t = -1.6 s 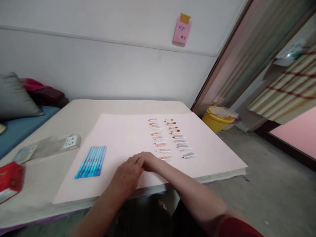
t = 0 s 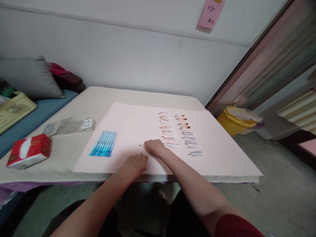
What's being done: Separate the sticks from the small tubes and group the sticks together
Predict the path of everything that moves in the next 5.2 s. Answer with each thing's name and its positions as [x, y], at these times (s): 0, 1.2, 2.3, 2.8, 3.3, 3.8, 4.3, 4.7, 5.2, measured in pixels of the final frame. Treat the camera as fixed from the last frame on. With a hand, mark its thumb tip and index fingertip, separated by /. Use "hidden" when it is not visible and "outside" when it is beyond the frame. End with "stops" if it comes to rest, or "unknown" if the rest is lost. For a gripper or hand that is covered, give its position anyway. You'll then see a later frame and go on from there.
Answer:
thin white pen refill: [142, 145] [134, 143] [139, 146] [137, 144] [133, 145] [143, 137] [129, 143] [127, 140] [128, 140]
pink patterned pen tube: hidden [132, 138] [128, 139] [123, 143] [131, 142] [132, 142] stops
left hand: [143, 168]/[145, 162] [132, 137]/[133, 138] [125, 137]/[124, 136] [131, 145]/[125, 144] [132, 141]/[131, 141] [128, 138]/[129, 136] [117, 134]/[115, 132] [118, 133]/[118, 131] [120, 133]/[120, 132]
right hand: [148, 146]/[147, 146] [135, 141]/[136, 143] [147, 146]/[145, 145] [144, 148]/[143, 146] [135, 142]/[137, 145] [148, 141]/[147, 141] [138, 149]/[136, 149] stops

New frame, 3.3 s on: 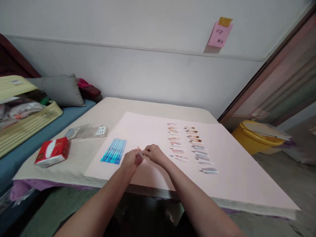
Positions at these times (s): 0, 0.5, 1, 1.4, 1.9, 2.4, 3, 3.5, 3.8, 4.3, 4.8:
thin white pen refill: [142, 154] [152, 148] [138, 152] [137, 149] [137, 149] [137, 147] [131, 142] [126, 141] [125, 140] [125, 140] [127, 142]
pink patterned pen tube: [140, 151] [141, 151] [141, 150] [141, 150] [141, 149] [142, 148] [142, 149] [138, 144] [137, 144] stops
left hand: [141, 150]/[140, 150] [138, 146]/[139, 145] [128, 142]/[126, 140] [129, 141]/[129, 139] [131, 141]/[131, 140] [138, 143]/[136, 144] [125, 140]/[123, 139] [118, 137]/[116, 137] [117, 138]/[115, 137] [117, 136]/[115, 136] [124, 137]/[123, 137]
right hand: [144, 152]/[146, 154] [157, 151]/[155, 152] [148, 159]/[146, 159] [147, 158]/[146, 158] [146, 157]/[145, 157] [146, 153]/[145, 151] [146, 153]/[148, 152] [145, 147]/[143, 149] [144, 147]/[143, 149] stops

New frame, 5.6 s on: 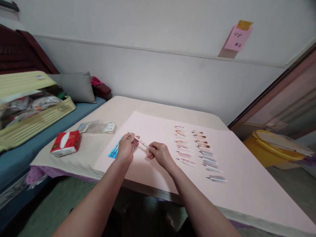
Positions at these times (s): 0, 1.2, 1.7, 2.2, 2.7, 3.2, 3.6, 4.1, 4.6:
right hand: [150, 148]/[148, 151] [145, 150]/[146, 152] [145, 151]/[145, 153] [144, 152]/[145, 154] [145, 151]/[145, 154] [145, 152]/[145, 154] [144, 152]/[145, 154] [144, 153]/[145, 155] [143, 153]/[141, 155]

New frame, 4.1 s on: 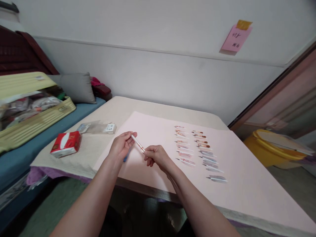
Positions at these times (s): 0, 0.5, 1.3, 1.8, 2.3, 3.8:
pink patterned pen tube: [139, 144] [138, 146] [137, 145] [139, 143] [135, 146] [131, 148]
left hand: [131, 133]/[131, 132] [131, 133]/[129, 132] [132, 133]/[130, 134] [126, 130]/[125, 130] [118, 131]/[116, 130] [114, 131]/[112, 129]
right hand: [144, 153]/[144, 155] [143, 154]/[141, 156] [141, 154]/[142, 156] [143, 152]/[142, 154] [137, 154]/[138, 155] [131, 158]/[130, 156]

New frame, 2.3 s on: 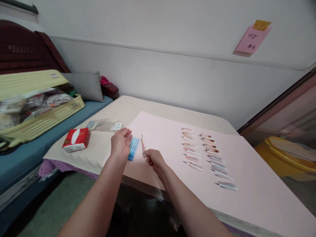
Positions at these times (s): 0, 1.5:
right hand: [145, 154]/[145, 154] [137, 157]/[137, 155]

